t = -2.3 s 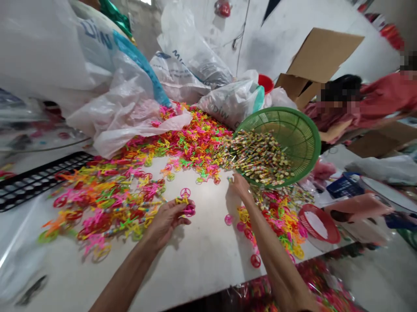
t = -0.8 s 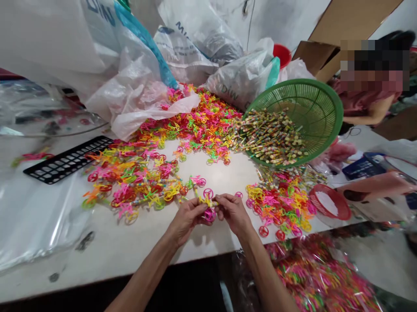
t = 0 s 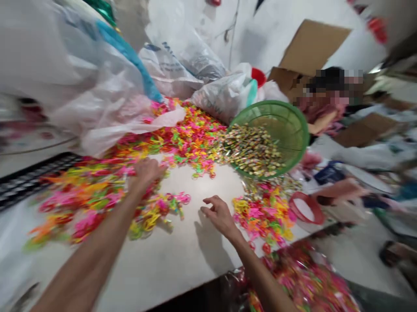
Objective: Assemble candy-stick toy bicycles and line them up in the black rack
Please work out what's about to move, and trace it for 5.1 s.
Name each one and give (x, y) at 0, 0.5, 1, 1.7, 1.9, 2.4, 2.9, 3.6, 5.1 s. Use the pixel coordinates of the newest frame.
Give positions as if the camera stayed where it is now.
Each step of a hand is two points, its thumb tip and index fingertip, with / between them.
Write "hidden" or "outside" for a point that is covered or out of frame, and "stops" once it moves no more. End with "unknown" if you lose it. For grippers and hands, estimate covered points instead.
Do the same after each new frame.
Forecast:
orange toy bicycle with pink and green wheels: hidden (173, 184) (198, 220) (203, 235) (200, 237) (188, 233) (169, 232) stops
candy stick: hidden hidden (210, 215) (210, 228) (208, 231) (196, 230) (182, 229) stops
left hand: (168, 167)/(162, 171) (184, 182)/(179, 183) (203, 221)/(202, 220) (205, 236)/(206, 229) (203, 239)/(201, 232) (191, 231)/(187, 229) (156, 179)/(157, 181) (157, 172)/(153, 171) (154, 174)/(153, 175)
right hand: (206, 207)/(204, 202) (240, 181)/(236, 179) (220, 213)/(219, 209) (215, 221)/(216, 225) (214, 226)/(217, 230) (202, 225)/(203, 233) (197, 218)/(198, 211) (204, 225)/(204, 220) (203, 223)/(203, 218)

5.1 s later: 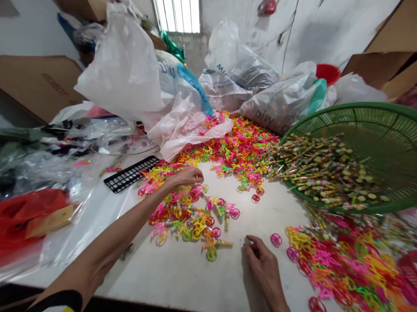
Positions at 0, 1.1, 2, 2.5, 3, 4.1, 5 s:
green toy bicycle with pink handlebar: hidden hidden hidden hidden hidden (252, 221) (255, 252)
candy stick: hidden hidden hidden hidden hidden (266, 229) (266, 246)
right hand: (246, 244)/(246, 238) (314, 231)/(311, 228) (258, 248)/(254, 242) (260, 251)/(255, 245) (291, 221)/(290, 214) (274, 228)/(275, 224) (274, 246)/(273, 248)

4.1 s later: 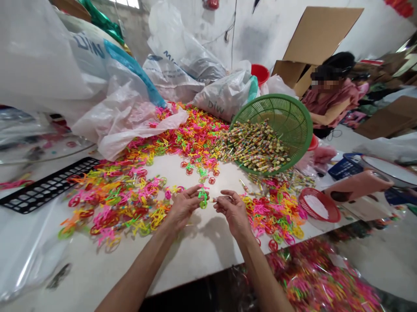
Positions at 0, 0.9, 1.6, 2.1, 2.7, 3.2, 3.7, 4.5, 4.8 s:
green toy bicycle with pink handlebar: (203, 198) (205, 221) (201, 223) (208, 222) (207, 222) (210, 219) (205, 220) hidden hidden
candy stick: (214, 200) (214, 213) (209, 218) (215, 215) (215, 216) (218, 213) (212, 214) hidden hidden
left hand: (206, 197)/(204, 185) (206, 217)/(205, 213) (205, 217)/(204, 215) (209, 217)/(207, 213) (211, 217)/(206, 217) (210, 214)/(207, 213) (207, 212)/(203, 214) unknown
right hand: (219, 197)/(222, 194) (219, 211)/(220, 213) (217, 217)/(216, 213) (219, 216)/(218, 212) (215, 217)/(215, 215) (217, 213)/(218, 211) (213, 216)/(211, 213) (244, 200)/(241, 195) (264, 186)/(261, 184)

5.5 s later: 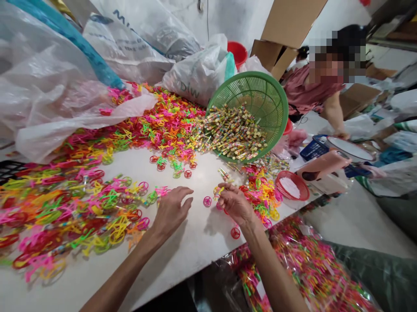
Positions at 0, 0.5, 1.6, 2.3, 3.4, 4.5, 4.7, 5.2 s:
green toy bicycle with lime wheels: (177, 167) hidden (187, 216) (179, 226) hidden hidden hidden hidden
candy stick: (221, 190) (212, 194) (196, 214) (189, 220) hidden hidden hidden hidden
green toy bicycle with red wheels: (158, 162) (158, 162) (158, 162) (158, 162) (160, 168) (174, 230) (176, 232) (157, 225)
candy stick: hidden hidden hidden hidden (219, 171) (190, 233) (191, 236) (170, 231)
left hand: (188, 195)/(193, 191) (181, 170)/(183, 169) (191, 217)/(192, 211) (185, 224)/(187, 220) (161, 170)/(157, 167) (176, 233)/(181, 231) (177, 234)/(181, 233) (161, 226)/(157, 233)
right hand: (221, 195)/(220, 188) (209, 196)/(209, 189) (200, 210)/(198, 212) (193, 218)/(192, 221) (224, 175)/(222, 172) (190, 221)/(191, 220) (190, 224)/(191, 223) (166, 224)/(170, 222)

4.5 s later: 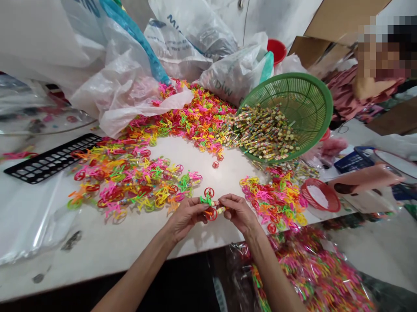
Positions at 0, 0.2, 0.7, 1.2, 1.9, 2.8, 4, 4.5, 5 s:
green toy bicycle with red wheels: (208, 204) (210, 206) (195, 197) hidden hidden hidden hidden hidden hidden
candy stick: (220, 210) (222, 212) (205, 204) hidden hidden hidden hidden hidden hidden
toy bicycle with magenta and yellow wheels: hidden hidden hidden hidden (205, 154) (214, 204) (214, 204) hidden hidden
candy stick: hidden hidden hidden (222, 183) (223, 186) (221, 205) (219, 205) hidden hidden
left hand: (211, 205)/(213, 206) (212, 207)/(213, 208) (198, 199)/(193, 204) (214, 148)/(219, 145) (209, 157)/(209, 155) (218, 205)/(215, 201) (215, 204)/(214, 199) (185, 164)/(182, 153) (211, 168)/(216, 165)
right hand: (222, 200)/(221, 200) (221, 202)/(221, 202) (203, 198)/(204, 197) (221, 183)/(221, 180) (225, 181)/(226, 181) (226, 203)/(223, 202) (221, 197)/(222, 204) (256, 172)/(254, 172) (256, 170)/(253, 168)

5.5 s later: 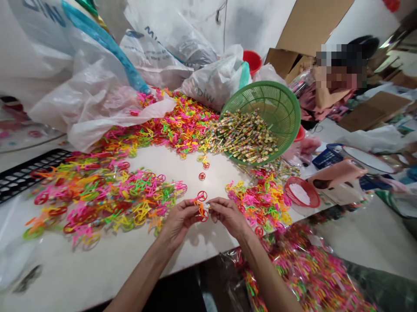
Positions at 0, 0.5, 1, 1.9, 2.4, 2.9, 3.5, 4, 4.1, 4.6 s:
orange toy bicycle with red wheels: (202, 206) (201, 214) (196, 212) (190, 213) (185, 219) hidden hidden hidden hidden hidden
candy stick: (208, 205) (206, 211) (199, 209) (193, 208) (189, 215) hidden hidden hidden hidden hidden
yellow toy bicycle with red wheel: (205, 161) (205, 161) (205, 161) (205, 161) (205, 161) (205, 161) (205, 163) (195, 167) (197, 169) (205, 199)
candy stick: hidden hidden hidden hidden hidden hidden (232, 173) (204, 205) (207, 205) (212, 201)
left hand: (200, 207)/(196, 204) (199, 212)/(195, 203) (194, 208)/(187, 200) (189, 209)/(184, 200) (188, 212)/(182, 203) (154, 173)/(151, 160) (206, 166)/(204, 162) (196, 170)/(194, 167) (196, 171)/(193, 167) (207, 202)/(203, 201)
right hand: (211, 204)/(207, 205) (208, 206)/(207, 211) (201, 206)/(200, 211) (196, 205)/(195, 209) (191, 216)/(187, 221) (238, 171)/(235, 171) (234, 172)/(232, 169) (208, 201)/(212, 199) (209, 201)/(213, 199) (217, 198)/(218, 196)

